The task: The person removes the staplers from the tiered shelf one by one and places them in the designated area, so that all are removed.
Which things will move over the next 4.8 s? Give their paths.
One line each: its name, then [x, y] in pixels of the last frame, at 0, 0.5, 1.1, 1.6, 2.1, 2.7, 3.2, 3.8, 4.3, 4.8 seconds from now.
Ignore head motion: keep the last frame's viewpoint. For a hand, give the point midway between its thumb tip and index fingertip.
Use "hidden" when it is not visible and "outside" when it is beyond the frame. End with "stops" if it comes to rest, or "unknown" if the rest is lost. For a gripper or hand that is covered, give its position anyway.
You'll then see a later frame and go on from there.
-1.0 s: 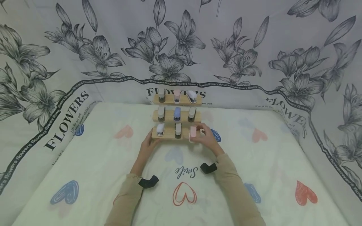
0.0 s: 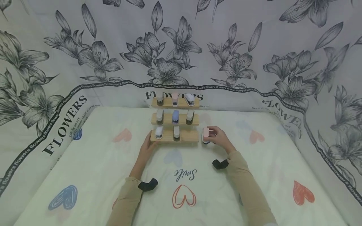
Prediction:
right hand: [202, 133] [202, 134] [201, 135] [202, 135] [203, 130] [185, 134] [178, 131] [173, 131] [172, 131] [177, 133]

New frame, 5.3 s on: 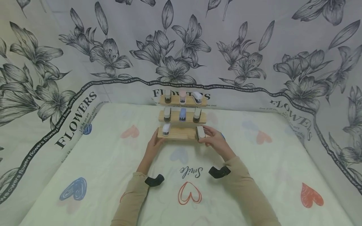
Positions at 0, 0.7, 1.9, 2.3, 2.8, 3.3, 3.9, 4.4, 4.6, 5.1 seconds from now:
beige stapler: [200, 133] [219, 132] [223, 134] [225, 135] stops
right hand: [197, 133] [217, 132] [221, 135] [221, 135] [222, 135] [223, 135] [212, 133] [185, 134] [178, 134] [167, 130]

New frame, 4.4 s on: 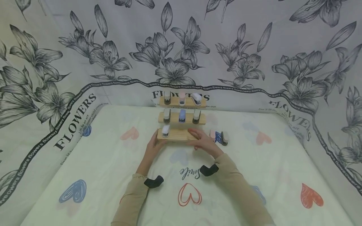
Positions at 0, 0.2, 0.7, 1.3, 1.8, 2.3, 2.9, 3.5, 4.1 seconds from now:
pale lavender stapler: [166, 131] [166, 131] [166, 131] [167, 130] [169, 131] [180, 133] [197, 132] [217, 131] [231, 132]
right hand: [184, 136] [177, 135] [166, 132] [162, 129] [164, 131] [174, 132] [191, 132] [211, 130] [225, 133]

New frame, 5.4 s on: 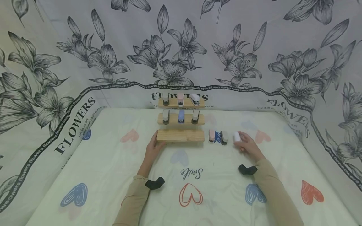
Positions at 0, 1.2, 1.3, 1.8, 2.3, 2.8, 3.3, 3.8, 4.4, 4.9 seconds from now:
beige stapler: [195, 117] [195, 117] [195, 117] [195, 117] [195, 117] [195, 117] [195, 116] [196, 116] [196, 121] [205, 132]
right hand: [234, 137] [235, 139] [235, 139] [230, 129] [200, 118] [195, 115] [193, 113] [193, 113] [193, 119] [202, 130]

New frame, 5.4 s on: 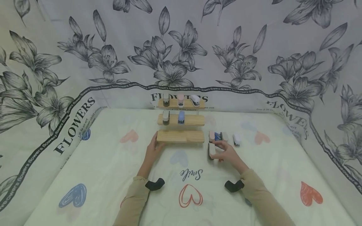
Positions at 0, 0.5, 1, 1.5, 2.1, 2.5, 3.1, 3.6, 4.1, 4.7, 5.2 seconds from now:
blue stapler: [181, 117] [181, 117] [181, 117] [181, 117] [181, 117] [181, 117] [181, 117] [182, 116] [183, 119] [185, 121] [191, 124]
right hand: [208, 149] [209, 151] [210, 150] [210, 150] [214, 140] [198, 127] [180, 116] [177, 114] [178, 117] [180, 118] [187, 121]

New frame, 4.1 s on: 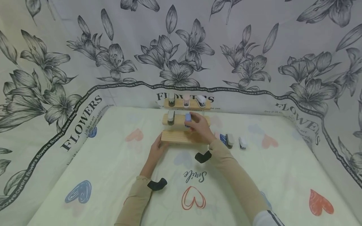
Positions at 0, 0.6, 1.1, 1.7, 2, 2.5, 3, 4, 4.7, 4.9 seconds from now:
blue stapler: [188, 119] [190, 122] [196, 125] [201, 128] [207, 130] [222, 136] [229, 146] [232, 157] stops
right hand: [184, 117] [185, 119] [192, 122] [198, 125] [204, 127] [219, 133] [226, 145] [228, 155] stops

